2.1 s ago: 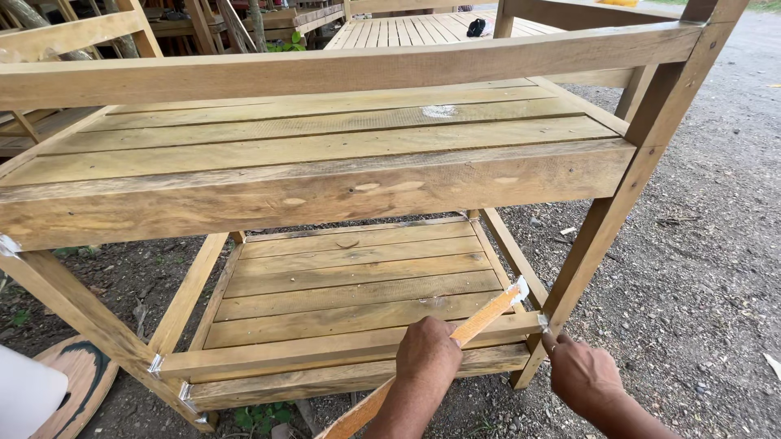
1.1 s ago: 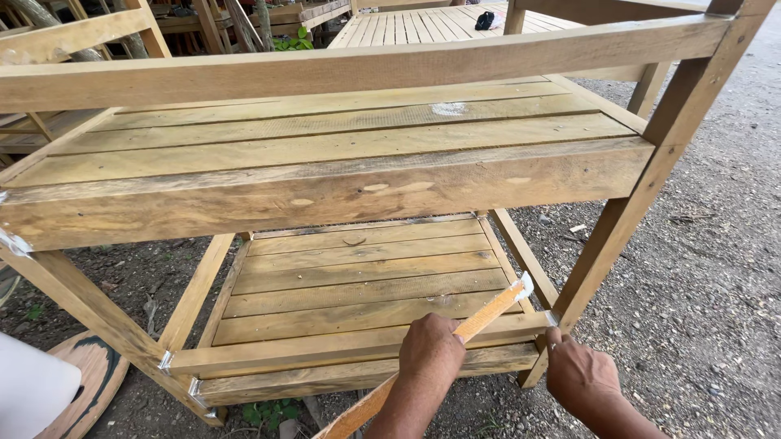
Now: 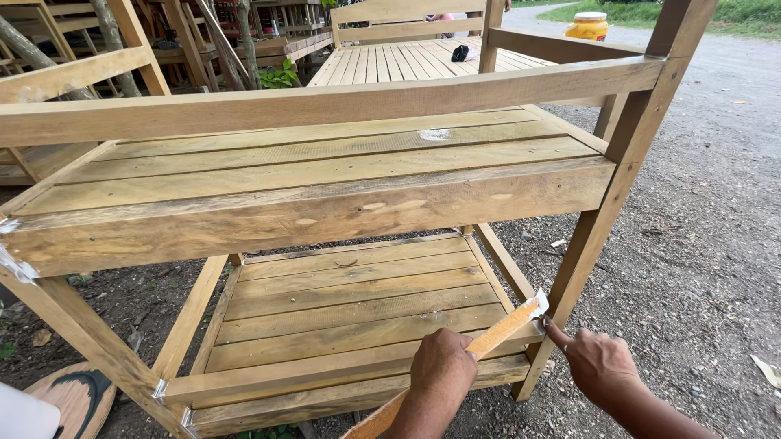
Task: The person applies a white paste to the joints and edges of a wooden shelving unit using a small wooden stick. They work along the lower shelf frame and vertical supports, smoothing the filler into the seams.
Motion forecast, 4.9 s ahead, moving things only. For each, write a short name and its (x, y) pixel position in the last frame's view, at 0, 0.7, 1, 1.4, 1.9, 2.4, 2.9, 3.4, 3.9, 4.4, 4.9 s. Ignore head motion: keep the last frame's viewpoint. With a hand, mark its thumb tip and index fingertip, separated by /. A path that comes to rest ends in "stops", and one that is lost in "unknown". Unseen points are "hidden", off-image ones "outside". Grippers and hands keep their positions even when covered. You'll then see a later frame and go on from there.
flat wooden stick: (491, 340) (473, 344) (474, 357) (483, 356) (481, 358) (475, 364) (473, 365) (471, 363) (470, 363) (465, 362) (460, 363)
left hand: (472, 356)/(473, 349) (453, 364)/(454, 359) (457, 375)/(455, 372) (465, 373)/(467, 363) (462, 376)/(462, 368) (456, 382)/(456, 376) (454, 385)/(452, 383) (453, 382)/(450, 376) (451, 381)/(450, 375) (449, 379)/(446, 374) (443, 380)/(444, 376)
right hand: (587, 347)/(550, 322) (572, 373)/(547, 333) (537, 369)/(533, 346) (543, 366)/(540, 333) (549, 378)/(550, 350) (533, 370)/(545, 343) (532, 377)/(548, 341) (518, 379)/(531, 346) (506, 375)/(524, 344) (520, 371)/(538, 336) (522, 376)/(535, 335)

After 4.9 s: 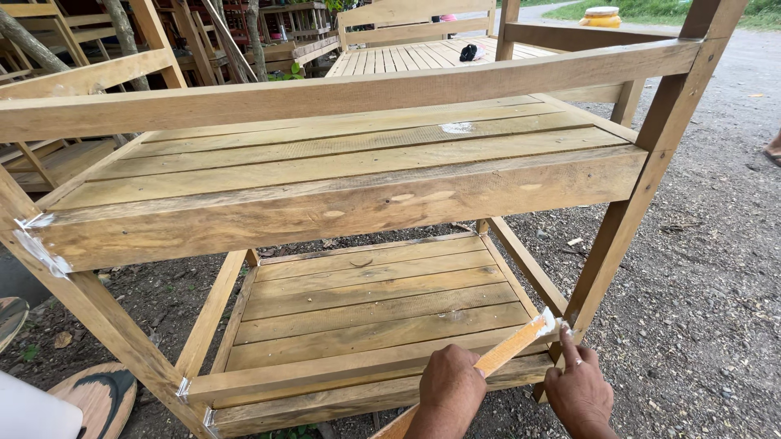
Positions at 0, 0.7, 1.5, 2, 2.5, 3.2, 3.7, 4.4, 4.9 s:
flat wooden stick: (498, 356) (523, 337) (555, 273) (563, 261) (553, 257) (549, 265) (547, 268) (549, 273) (554, 271)
left hand: (481, 373)/(482, 369) (504, 355)/(506, 350) (532, 291)/(534, 288) (541, 282)/(542, 271) (529, 278)/(528, 267) (528, 283)/(529, 272) (523, 283)/(525, 272) (529, 292)/(527, 289) (535, 289)/(537, 290)
right hand: (558, 372)/(569, 330) (588, 340)/(580, 312) (661, 222)/(661, 182) (702, 164)/(659, 117) (706, 136)/(671, 136) (701, 192)/(658, 177) (683, 233)/(623, 213) (680, 222)/(637, 216) (684, 151)/(654, 127)

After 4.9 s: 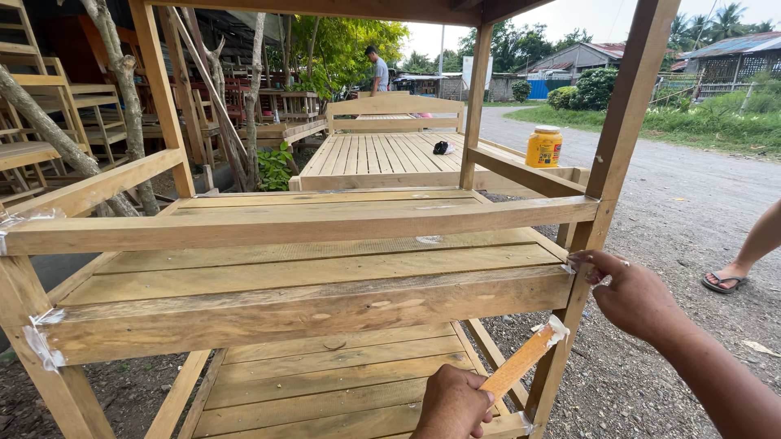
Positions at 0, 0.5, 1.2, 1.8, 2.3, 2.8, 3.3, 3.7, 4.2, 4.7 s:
right hand: (596, 281)/(575, 259) (604, 281)/(572, 270) (597, 268)/(566, 260) (608, 289)/(571, 265) (589, 323)/(575, 277) (583, 323)/(575, 306) (557, 390)/(551, 362) (556, 379)/(554, 349) (579, 335)/(577, 296) (589, 331)/(578, 298)

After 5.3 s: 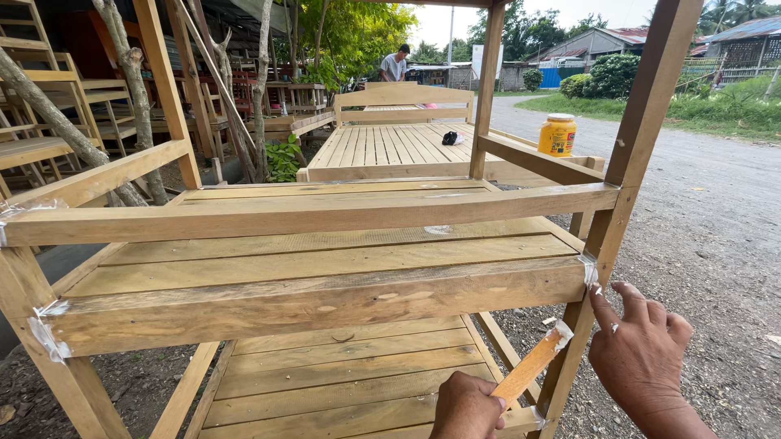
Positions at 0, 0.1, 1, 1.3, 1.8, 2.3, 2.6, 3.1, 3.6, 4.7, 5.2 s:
right hand: (616, 331)/(600, 291) (607, 333)/(593, 291) (598, 345)/(586, 300) (602, 324)/(601, 274) (590, 335)/(591, 295) (598, 347)/(583, 302) (607, 360)/(573, 336) (612, 352)/(590, 333) (601, 345)/(586, 295) (597, 353)/(583, 305) (591, 347)/(580, 300)

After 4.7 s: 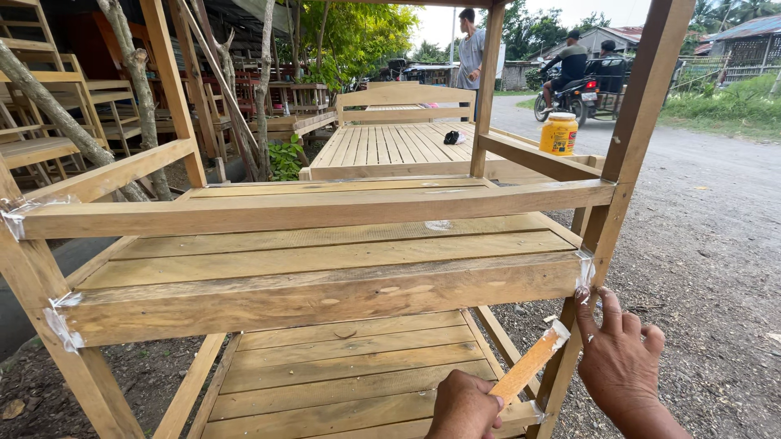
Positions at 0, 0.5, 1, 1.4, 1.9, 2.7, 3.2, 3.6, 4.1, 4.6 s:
right hand: (597, 344)/(584, 298) (592, 338)/(581, 292) (621, 338)/(587, 294) (633, 319)/(593, 275) (620, 312)/(580, 290) (623, 322)/(588, 289) (622, 322)/(599, 292) (610, 323)/(595, 279) (589, 318)/(574, 288) (604, 318)/(585, 280)

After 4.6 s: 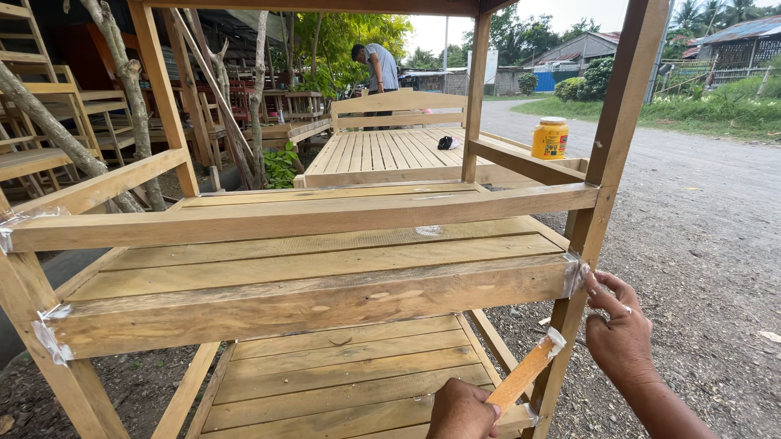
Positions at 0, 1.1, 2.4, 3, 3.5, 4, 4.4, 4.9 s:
flat wooden stick: (511, 388) (507, 387) (504, 386) (499, 386) (499, 384) (491, 373) (486, 379) (489, 373)
left hand: (495, 406)/(496, 407) (491, 405)/(488, 401) (489, 405)/(489, 405) (483, 407)/(482, 405) (480, 406)/(482, 407) (476, 394)/(477, 395) (470, 399)/(474, 400) (475, 394)/(478, 397)
right hand: (596, 316)/(577, 279) (583, 340)/(561, 294) (591, 372)/(558, 348) (605, 330)/(571, 304) (599, 343)/(566, 317) (593, 364)/(555, 339) (593, 377)/(559, 340) (598, 375)/(556, 347)

